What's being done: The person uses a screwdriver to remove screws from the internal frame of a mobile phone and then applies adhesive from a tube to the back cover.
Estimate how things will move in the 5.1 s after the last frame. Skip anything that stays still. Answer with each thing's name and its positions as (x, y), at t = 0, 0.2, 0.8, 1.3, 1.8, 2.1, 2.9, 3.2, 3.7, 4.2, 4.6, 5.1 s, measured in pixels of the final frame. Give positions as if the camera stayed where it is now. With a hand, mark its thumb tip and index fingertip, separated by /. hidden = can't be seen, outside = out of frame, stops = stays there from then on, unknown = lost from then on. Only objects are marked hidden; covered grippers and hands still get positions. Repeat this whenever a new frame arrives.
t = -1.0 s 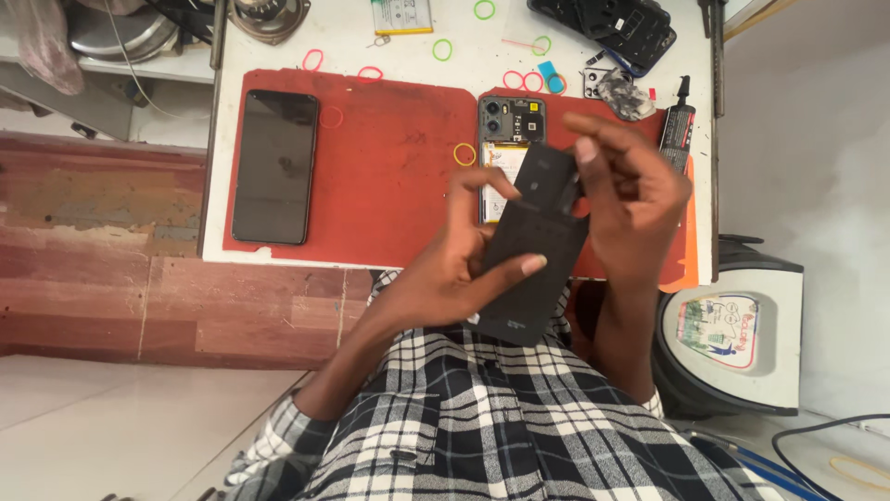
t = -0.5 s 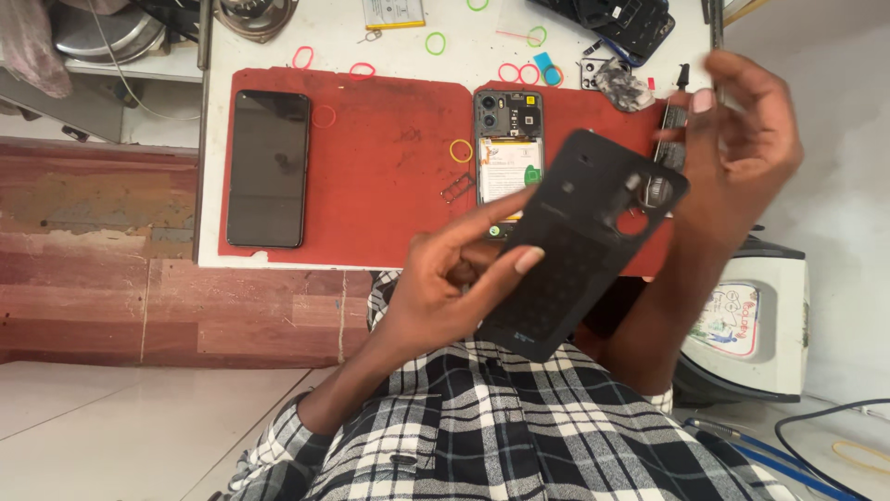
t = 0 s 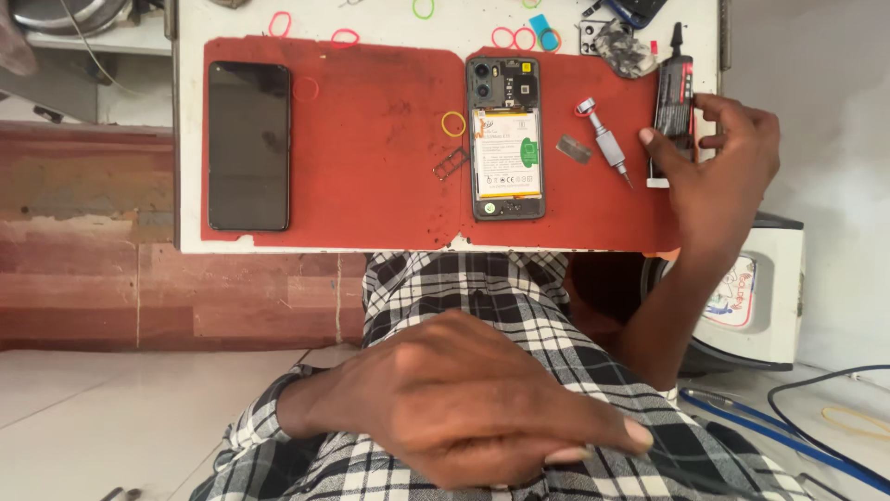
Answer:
black phone back cover: (681, 470) (678, 486) (571, 332) (552, 291) (574, 344) (565, 348) (531, 364) (523, 350) (459, 196) (376, 134) (392, 148) (393, 147)
opened phone with exposed battery: (505, 138) (505, 138) (497, 143) (524, 146) (711, 105) (877, 76) (625, 218) (606, 177) (666, 95) (550, 109) (543, 116) (539, 115)
black and red glue tube: (672, 114) (675, 105) (695, 82) (695, 82) (695, 82) (695, 82) (695, 82) (695, 82) (695, 82) (695, 82) (695, 82) (702, 103)
small black glue cap: (677, 35) (657, 35) (676, 35) (676, 35) (676, 35) (676, 35) (676, 35) (676, 35) (676, 35) (676, 35) (676, 35) (682, 31)
left hand: (566, 443)/(605, 423) (548, 470)/(605, 442) (548, 325)/(565, 307) (546, 284)/(548, 265) (540, 342)/(562, 325) (495, 298)/(530, 284) (553, 337)/(552, 306) (539, 312)/(541, 290) (444, 204)/(459, 192) (395, 154)/(312, 77) (401, 157)/(384, 116) (387, 138)/(435, 128)
right hand: (646, 137)/(698, 106) (636, 118)/(693, 82) (501, 175)/(527, 55) (516, 182)/(562, 53) (660, 162)/outside (745, 185)/outside outside (644, 149)/(669, 41) (675, 100)/outside (549, 79)/(590, 23) (539, 88)/(578, 46) (664, 110)/(725, 83)

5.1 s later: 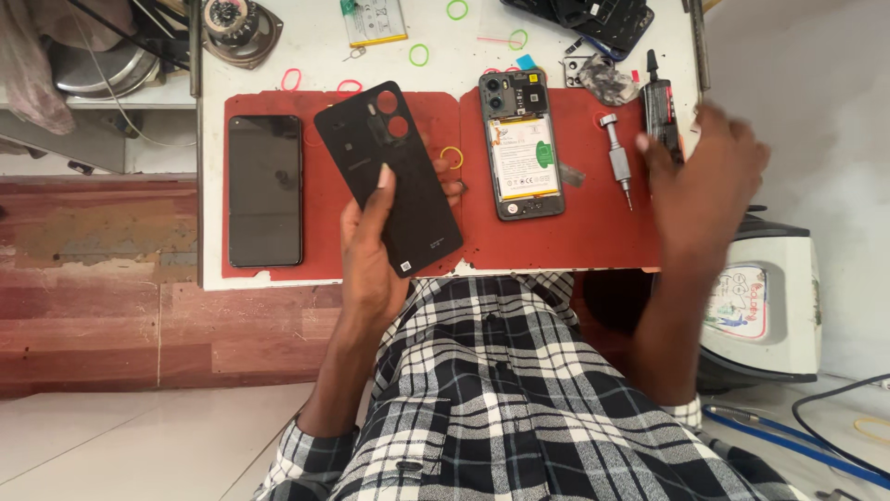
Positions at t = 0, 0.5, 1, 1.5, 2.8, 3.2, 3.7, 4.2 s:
black phone back cover: (388, 180) (399, 175) (321, 159) (387, 164) (474, 204) (470, 205) stops
black and red glue tube: (662, 128) (613, 158) (510, 227) (636, 254) (519, 248) (494, 249) (491, 246) (480, 252)
small black glue cap: (651, 61) (519, 101) (431, 195) (671, 321) (359, 251) stops
left hand: (382, 173)/(426, 160) (345, 160)/(406, 127) (268, 148)/(303, 114) (382, 142)/(381, 124) (372, 164)/(481, 110) (371, 164)/(478, 107) (365, 170)/(466, 110) (368, 172)/(471, 108)
right hand: (640, 133)/(693, 106) (635, 164)/(651, 147) (636, 243)/(595, 207) (638, 165)/(617, 196) (601, 230)/(518, 156) (589, 243)/(508, 161) (586, 248)/(517, 164) (577, 263)/(505, 175)

